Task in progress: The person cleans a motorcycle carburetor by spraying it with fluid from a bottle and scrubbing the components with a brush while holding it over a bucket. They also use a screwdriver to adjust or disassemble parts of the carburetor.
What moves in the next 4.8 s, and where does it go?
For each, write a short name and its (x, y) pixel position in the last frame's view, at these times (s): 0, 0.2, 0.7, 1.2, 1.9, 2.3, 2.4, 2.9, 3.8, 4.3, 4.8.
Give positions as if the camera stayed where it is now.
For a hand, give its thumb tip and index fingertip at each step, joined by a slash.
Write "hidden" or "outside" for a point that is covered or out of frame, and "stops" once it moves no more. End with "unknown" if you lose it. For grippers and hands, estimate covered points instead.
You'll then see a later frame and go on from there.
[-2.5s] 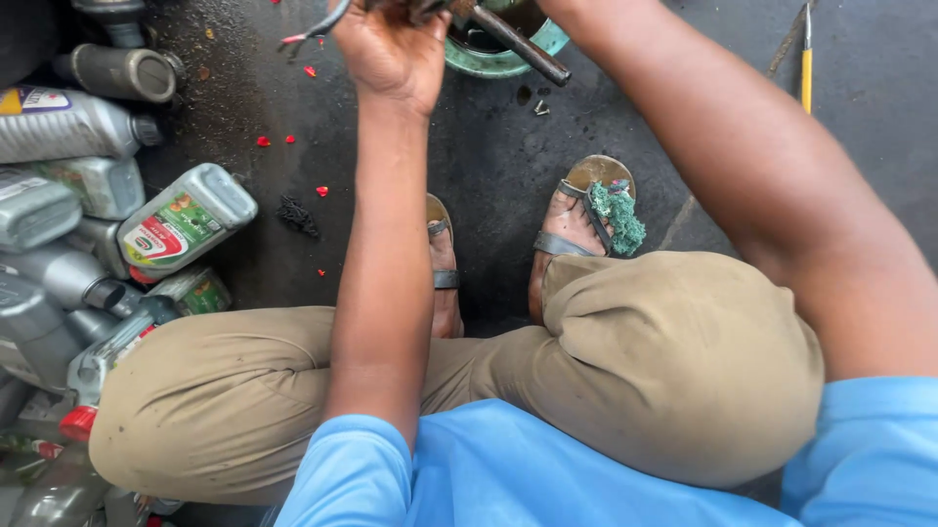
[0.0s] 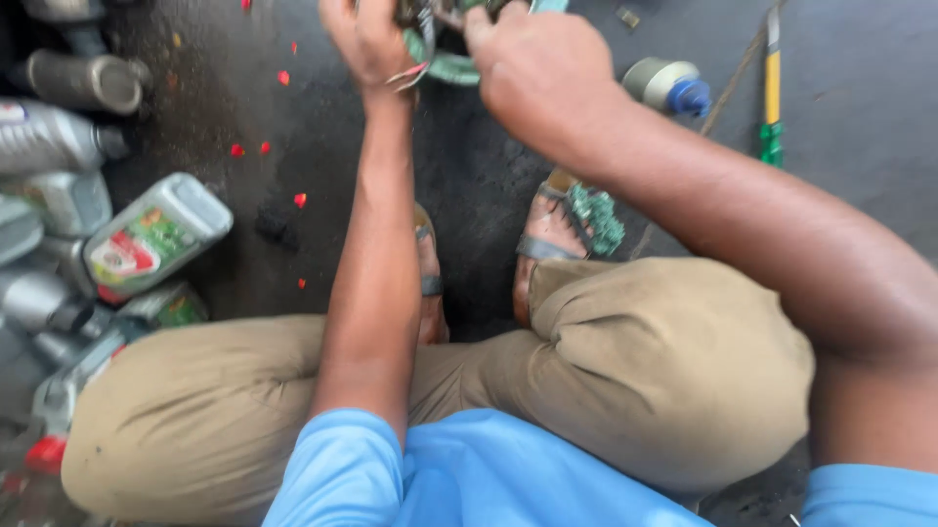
metal carburetor with hose and wire: (434, 10) (451, 4) outside outside outside outside outside outside outside outside outside
small pink-handled brush: (457, 21) outside (575, 13) (573, 29) outside outside outside outside outside outside outside
right hand: (497, 47)/(481, 17) (530, 32)/(534, 5) (515, 35)/(520, 45) (525, 71)/(529, 55) outside (521, 8)/outside (511, 12)/outside outside outside outside outside

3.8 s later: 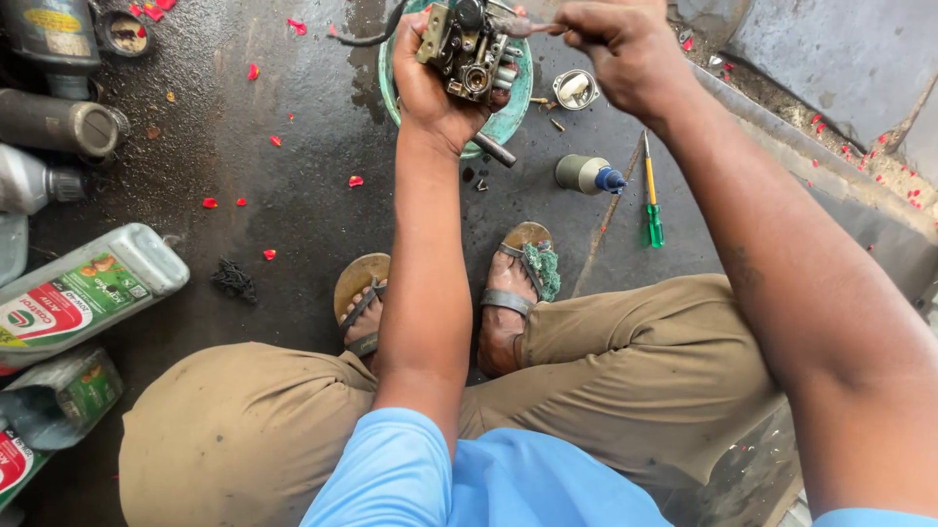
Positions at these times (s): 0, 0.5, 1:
metal carburetor with hose and wire: (469, 50) (486, 58) (455, 51)
small pink-handled brush: (542, 28) (557, 31) (508, 25)
left hand: (423, 13)/(493, 15) (455, 11)/(508, 19) (416, 13)/(463, 14)
right hand: (566, 33)/(556, 25) (598, 36)/(579, 17) (557, 30)/(527, 21)

